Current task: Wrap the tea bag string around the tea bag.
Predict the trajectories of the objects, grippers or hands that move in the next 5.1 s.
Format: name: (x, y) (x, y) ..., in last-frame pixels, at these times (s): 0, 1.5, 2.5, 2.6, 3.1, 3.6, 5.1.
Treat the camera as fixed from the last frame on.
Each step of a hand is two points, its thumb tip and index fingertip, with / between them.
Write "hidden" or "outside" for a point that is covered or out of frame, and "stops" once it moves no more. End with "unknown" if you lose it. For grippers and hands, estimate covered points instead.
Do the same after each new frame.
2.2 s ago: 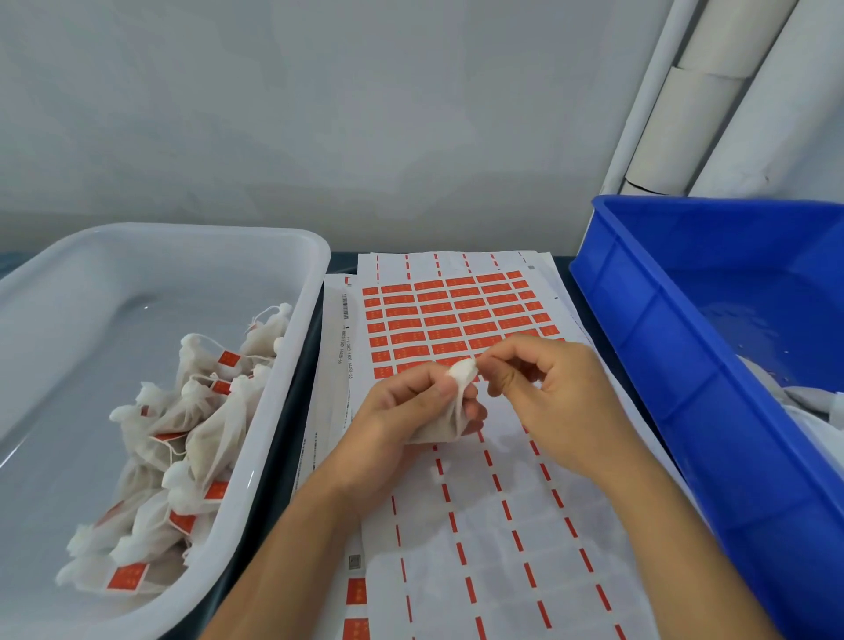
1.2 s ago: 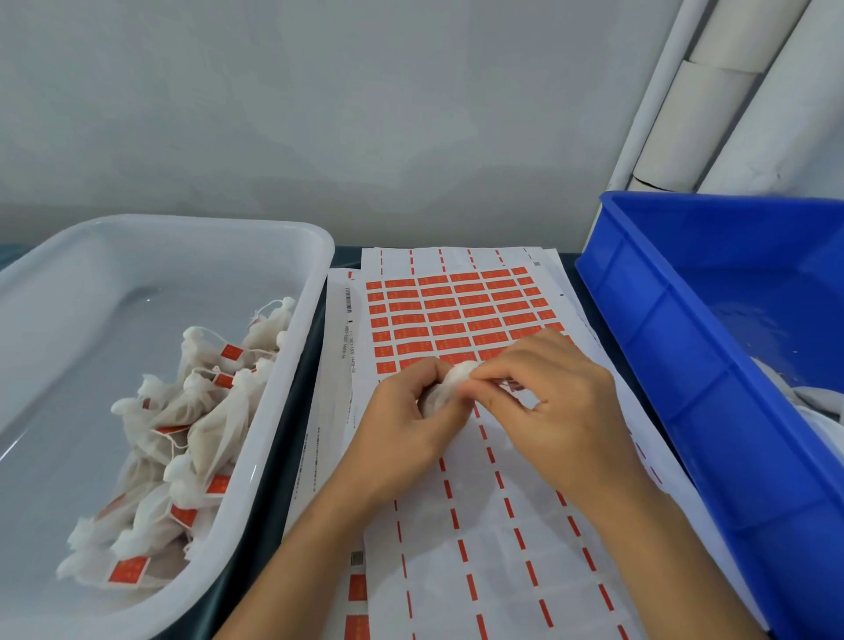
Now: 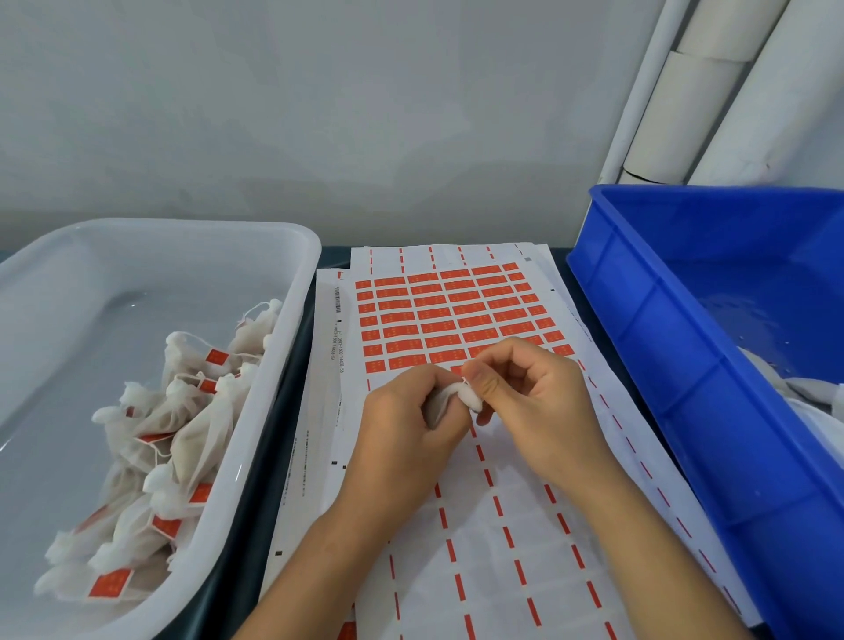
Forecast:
left hand: (467, 392)/(472, 393) (457, 376)/(468, 395) (462, 375)/(484, 402) (463, 372)/(483, 403) (461, 385)/(483, 416) (465, 378)/(485, 385) (488, 392)/(488, 400)
right hand: (469, 366)/(463, 370) (468, 376)/(465, 362) (467, 405)/(472, 371) (469, 403)/(476, 371) (469, 402)/(475, 390) (477, 387)/(478, 379) (508, 367)/(524, 358)

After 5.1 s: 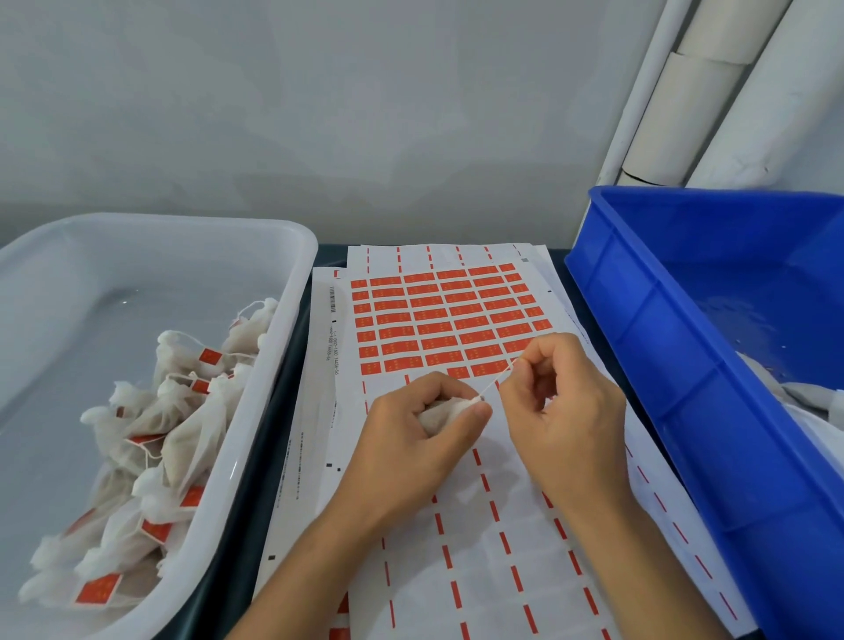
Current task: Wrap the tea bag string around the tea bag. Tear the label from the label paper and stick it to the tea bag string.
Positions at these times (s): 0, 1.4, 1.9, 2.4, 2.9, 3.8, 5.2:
white tea bag: (446, 414) (413, 429) (426, 436) (429, 432) (428, 438) (429, 437) (417, 407)
red label: (452, 373) (452, 373) (452, 373) (452, 378) (444, 380) hidden (486, 329)
left hand: (486, 394)/(486, 402) (403, 352)/(420, 363) (412, 367)/(426, 381) (421, 372)/(435, 380) (420, 372)/(436, 380) (418, 372)/(432, 382) (458, 376)/(470, 381)
right hand: (506, 369)/(523, 360) (428, 388)/(472, 353) (432, 376)/(472, 362) (434, 370)/(467, 356) (442, 368)/(463, 374) (446, 384)/(470, 375) (479, 359)/(484, 329)

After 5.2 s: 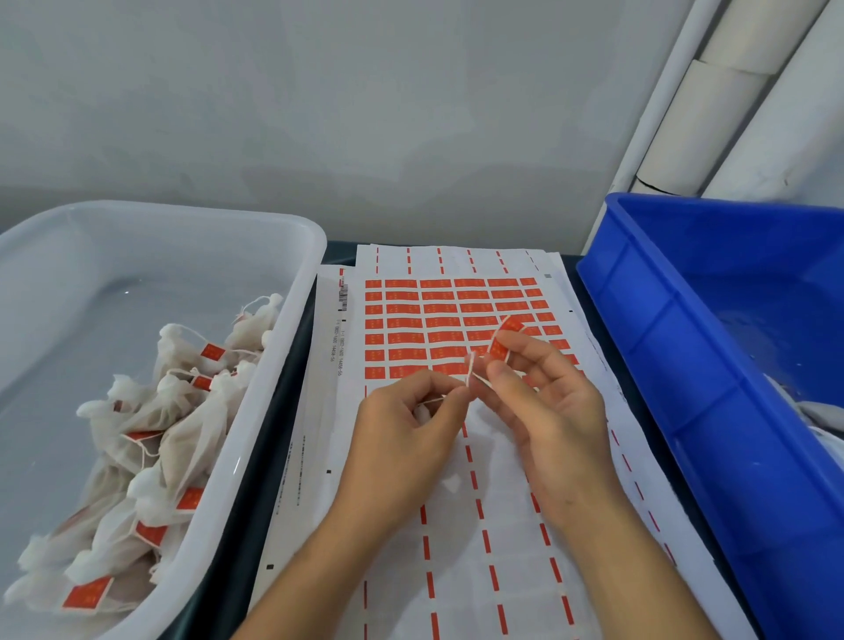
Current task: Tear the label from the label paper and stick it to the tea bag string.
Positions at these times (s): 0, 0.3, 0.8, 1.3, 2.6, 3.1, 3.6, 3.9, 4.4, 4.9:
white tea bag: (425, 414) (429, 418) (444, 446) (443, 452) (437, 450) (434, 449) (437, 450) (441, 448) (420, 412) (417, 412)
red label: (505, 338) (512, 337) (534, 332) (481, 371) (461, 384) (458, 385) (458, 384) (463, 382) (478, 385) (475, 391)
left hand: (468, 384)/(480, 390) (471, 389)/(484, 390) (460, 379)/(472, 390) (457, 375)/(473, 389) (451, 373)/(466, 393) (447, 377)/(460, 401) (451, 378)/(459, 392) (453, 380)/(466, 391) (473, 397)/(452, 397) (472, 389)/(470, 370)
right hand: (492, 368)/(497, 336) (489, 369)/(502, 337) (535, 349)/(531, 341) (489, 381)/(495, 355) (502, 376)/(492, 361) (467, 398)/(449, 369) (484, 391)/(469, 386) (476, 392)/(468, 391) (487, 391)/(483, 395) (493, 391)/(486, 391)

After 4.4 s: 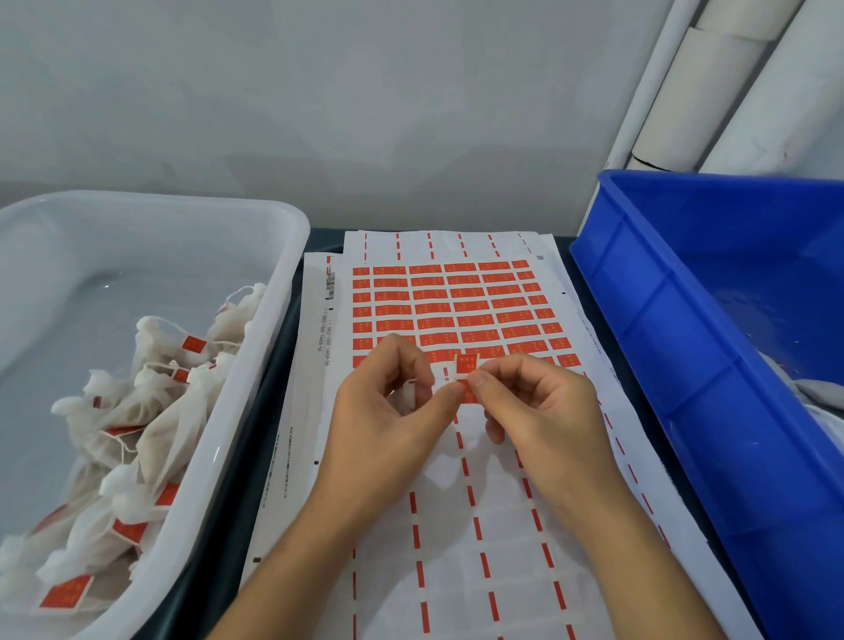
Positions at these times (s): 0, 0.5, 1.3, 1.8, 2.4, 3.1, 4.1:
red label: (466, 371) (462, 377) (461, 394) (462, 394) (461, 387) (462, 396) (481, 380)
left hand: (460, 383)/(438, 384) (459, 374)/(457, 356) (450, 379)/(461, 385) (452, 378)/(462, 384) (443, 374)/(456, 378) (451, 384)/(459, 392) (435, 389)/(425, 385)
right hand: (475, 376)/(471, 381) (480, 376)/(474, 376) (493, 362)/(482, 373) (492, 361)/(480, 374) (455, 395)/(468, 363) (466, 388)/(464, 387) (487, 368)/(494, 362)

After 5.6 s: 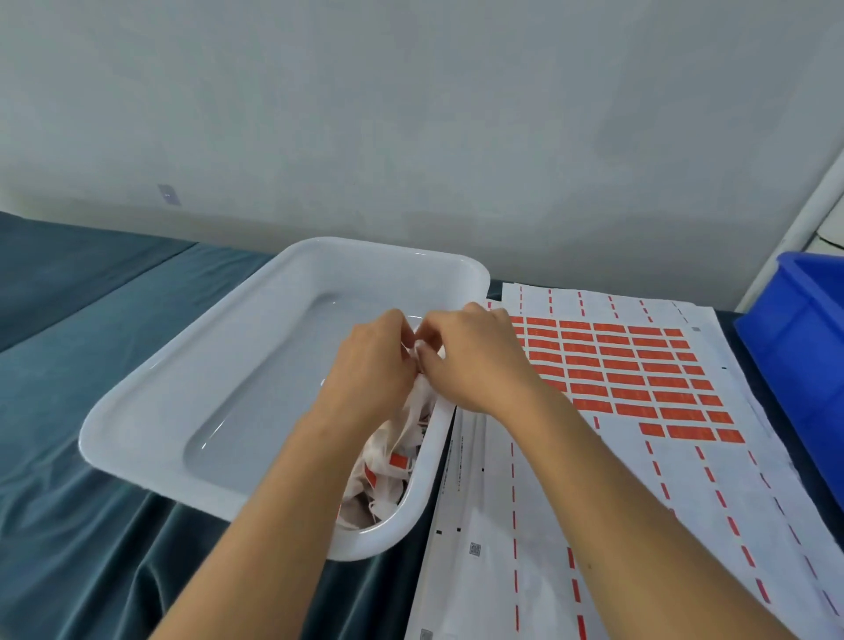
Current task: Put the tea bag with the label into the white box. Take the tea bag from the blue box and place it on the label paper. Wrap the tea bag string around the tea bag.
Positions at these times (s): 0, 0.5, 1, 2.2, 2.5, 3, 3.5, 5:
white tea bag: (415, 393) (430, 360) stops
white tea bag: hidden hidden hidden outside (668, 340) (608, 424) (603, 430) (633, 438)
left hand: (400, 351)/(407, 346) (596, 409)/(620, 381) (729, 507)/(742, 422) (747, 493)/(745, 417) (684, 396)/(613, 332) (601, 395)/(613, 393) (615, 400)/(596, 392) (632, 398)/(648, 427)
right hand: (418, 334)/(416, 340) (603, 386)/(585, 375) (776, 397)/(777, 387) outside (724, 303)/(724, 326) (598, 385)/(598, 370) (601, 384)/(606, 389) (618, 328)/(617, 334)

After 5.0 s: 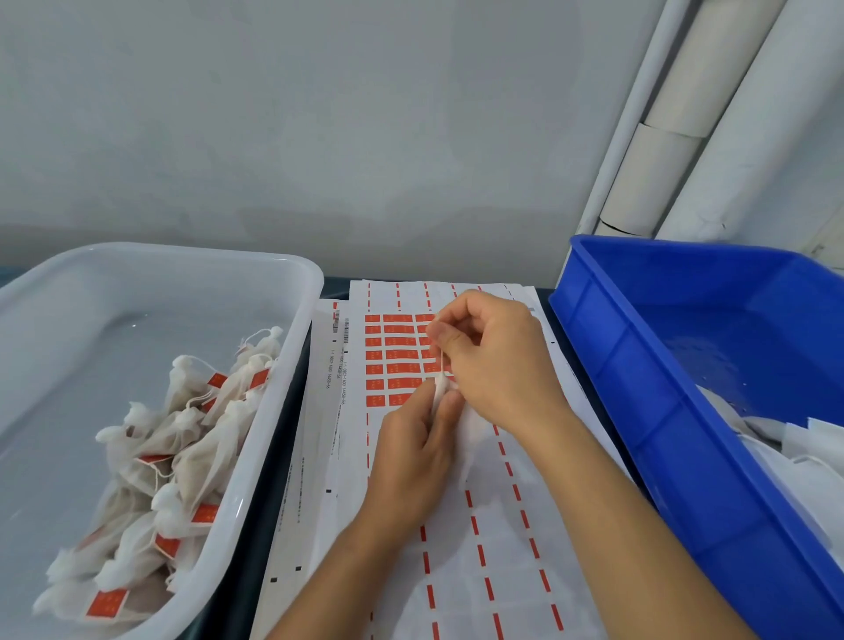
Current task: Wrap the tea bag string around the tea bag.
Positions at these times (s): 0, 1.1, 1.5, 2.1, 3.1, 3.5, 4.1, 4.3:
white tea bag: (459, 425) (465, 420) (472, 436) (470, 443) (446, 410) (452, 421) (453, 411) (447, 407)
left hand: (455, 385)/(473, 410) (465, 395)/(483, 417) (458, 402)/(490, 390) (474, 409)/(500, 435) (476, 399)/(488, 408) (474, 405)/(488, 413) (473, 400)/(474, 397) (466, 396)/(470, 392)
right hand: (436, 319)/(434, 325) (465, 360)/(451, 326) (458, 388)/(462, 387) (464, 389)/(464, 388) (461, 397)/(464, 390) (455, 393)/(470, 399) (471, 386)/(470, 388) (471, 392)/(468, 397)

